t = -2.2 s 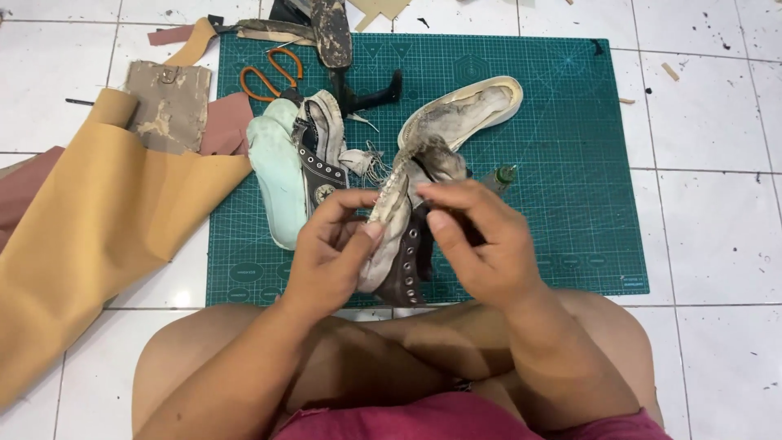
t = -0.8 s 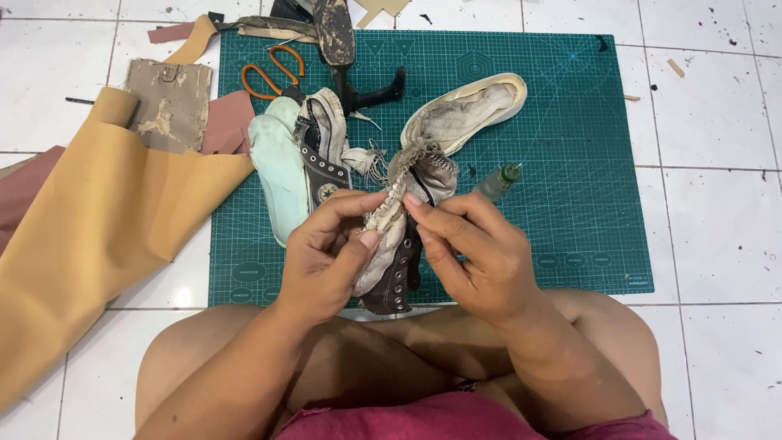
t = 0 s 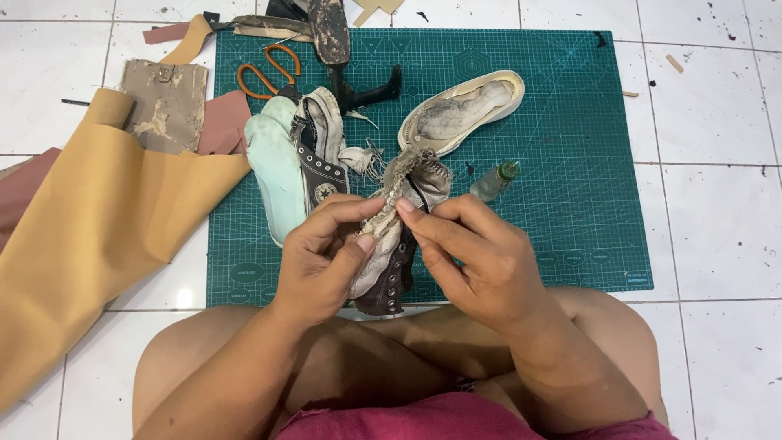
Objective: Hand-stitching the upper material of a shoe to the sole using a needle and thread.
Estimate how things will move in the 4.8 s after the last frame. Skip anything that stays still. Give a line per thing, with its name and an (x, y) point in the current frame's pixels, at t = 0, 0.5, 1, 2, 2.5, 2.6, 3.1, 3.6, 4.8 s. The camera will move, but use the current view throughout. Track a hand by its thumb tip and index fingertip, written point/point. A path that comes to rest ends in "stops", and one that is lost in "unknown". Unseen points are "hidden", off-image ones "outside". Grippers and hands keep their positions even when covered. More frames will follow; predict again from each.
worn canvas shoe upper: (396, 230) (399, 242) (404, 257) (409, 282) (395, 279) (391, 271) (386, 240) (374, 233) (357, 220)
orange-handled stitching awl: hidden hidden (498, 201) (467, 211) (458, 212) (458, 224) (470, 239) hidden hidden
left hand: (370, 236)/(380, 203) (386, 243)/(402, 207) (378, 247)/(393, 202) (383, 238)/(400, 221) (377, 250)/(390, 234) (372, 249)/(384, 233) (398, 263)/(395, 249) (371, 243)/(368, 232) (376, 233)/(373, 233)
right hand: (423, 227)/(401, 214) (447, 211)/(457, 189) (458, 198)/(464, 161) (431, 206)/(426, 212) (427, 221)/(417, 220) (417, 240)/(409, 220) (410, 275)/(418, 241) (479, 233)/(464, 191) (404, 243)/(398, 228)

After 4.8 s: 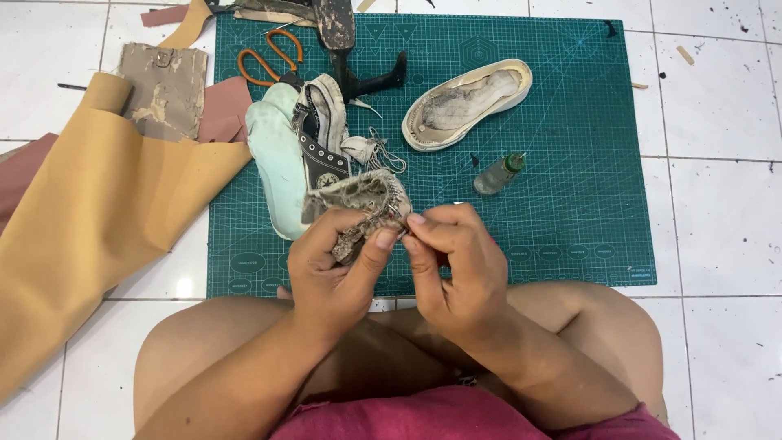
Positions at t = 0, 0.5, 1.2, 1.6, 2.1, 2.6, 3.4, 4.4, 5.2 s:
worn canvas shoe upper: (363, 210) (372, 238) (359, 213) (362, 213) (375, 235) (364, 218) (369, 224) (358, 243) (390, 230)
orange-handled stitching awl: hidden hidden hidden hidden (625, 164) hidden hidden hidden (458, 194)
left hand: (383, 225)/(379, 224) (360, 235)/(358, 223) (376, 230)/(371, 227) (382, 235)/(378, 232) (393, 256)/(397, 247) (375, 241)/(374, 229) (389, 249)/(388, 237) (352, 221)/(358, 215) (408, 234)/(401, 240)
right hand: (412, 235)/(406, 219) (416, 233)/(403, 219) (418, 236)/(399, 227) (418, 240)/(403, 224) (656, 131)/(644, 126) (430, 256)/(407, 231) (421, 254)/(416, 237) (456, 209)/(430, 203) (423, 196)/(421, 214)

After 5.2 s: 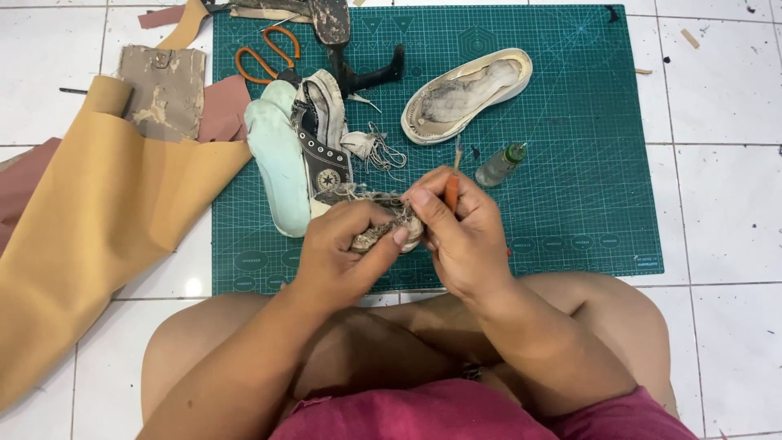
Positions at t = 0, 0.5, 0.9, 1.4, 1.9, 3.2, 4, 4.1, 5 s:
worn canvas shoe upper: (385, 224) (389, 240) (371, 206) (368, 204) (361, 206) (336, 196) (337, 196) (338, 196) (342, 200)
orange-handled stitching awl: (452, 186) (504, 158) (439, 214) (436, 215) (439, 216) hidden (461, 254) (457, 253) (433, 250)
left hand: (402, 227)/(396, 233) (373, 229)/(382, 219) (339, 203)/(338, 208) (366, 218)/(365, 213) (387, 238)/(373, 239) (372, 220)/(366, 182) (380, 226)/(371, 184) (379, 226)/(368, 180) (358, 216)/(342, 184)
right hand: (417, 189)/(415, 207) (471, 157)/(451, 164) (393, 233)/(401, 184) (396, 230)/(399, 175) (391, 247)/(399, 178) (438, 235)/(415, 218) (435, 239)/(411, 221) (429, 238)/(409, 219) (399, 238)/(388, 221)

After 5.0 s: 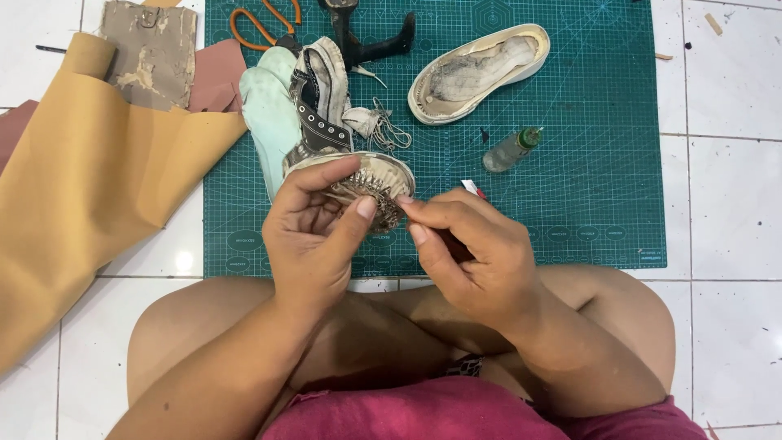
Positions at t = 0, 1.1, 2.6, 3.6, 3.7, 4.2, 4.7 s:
worn canvas shoe upper: (352, 183) (366, 193) (389, 195) (459, 215) (459, 222) (422, 214) (423, 214)
orange-handled stitching awl: (452, 243) hidden (458, 217) (558, 152) (570, 147) (527, 189) (499, 174)
left hand: (369, 202)/(352, 166) (416, 223)/(414, 183) (384, 218)/(382, 169) (356, 183)/(360, 152) (343, 157)/(345, 136) (402, 225)/(400, 175) (389, 237)/(396, 168)
right hand: (415, 228)/(403, 209) (506, 176)/(519, 173) (423, 225)/(436, 184) (520, 156)/(522, 147) (536, 155)/(523, 128) (477, 177)/(484, 157) (470, 181)/(467, 198)

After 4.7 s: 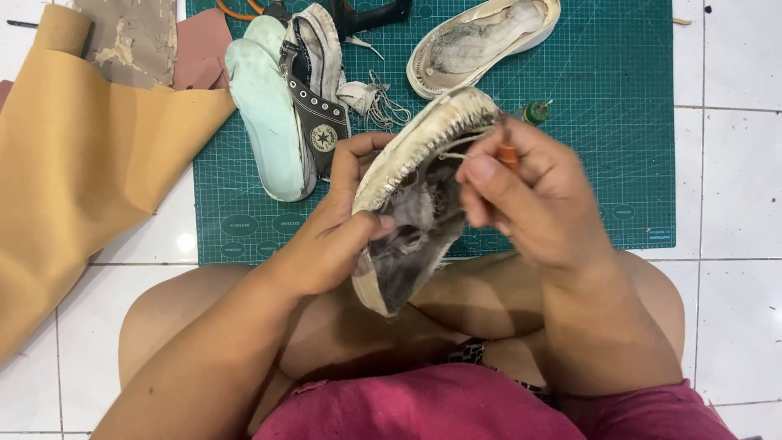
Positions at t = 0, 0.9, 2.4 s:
worn canvas shoe upper: (422, 199) (438, 203) (425, 130)
orange-handled stitching awl: (506, 154) (507, 192) (505, 138)
left hand: (386, 224)/(392, 148) (428, 239)/(405, 216) (403, 189)/(382, 152)
right hand: (474, 162)/(470, 180) (444, 188)/(494, 221) (463, 145)/(468, 146)

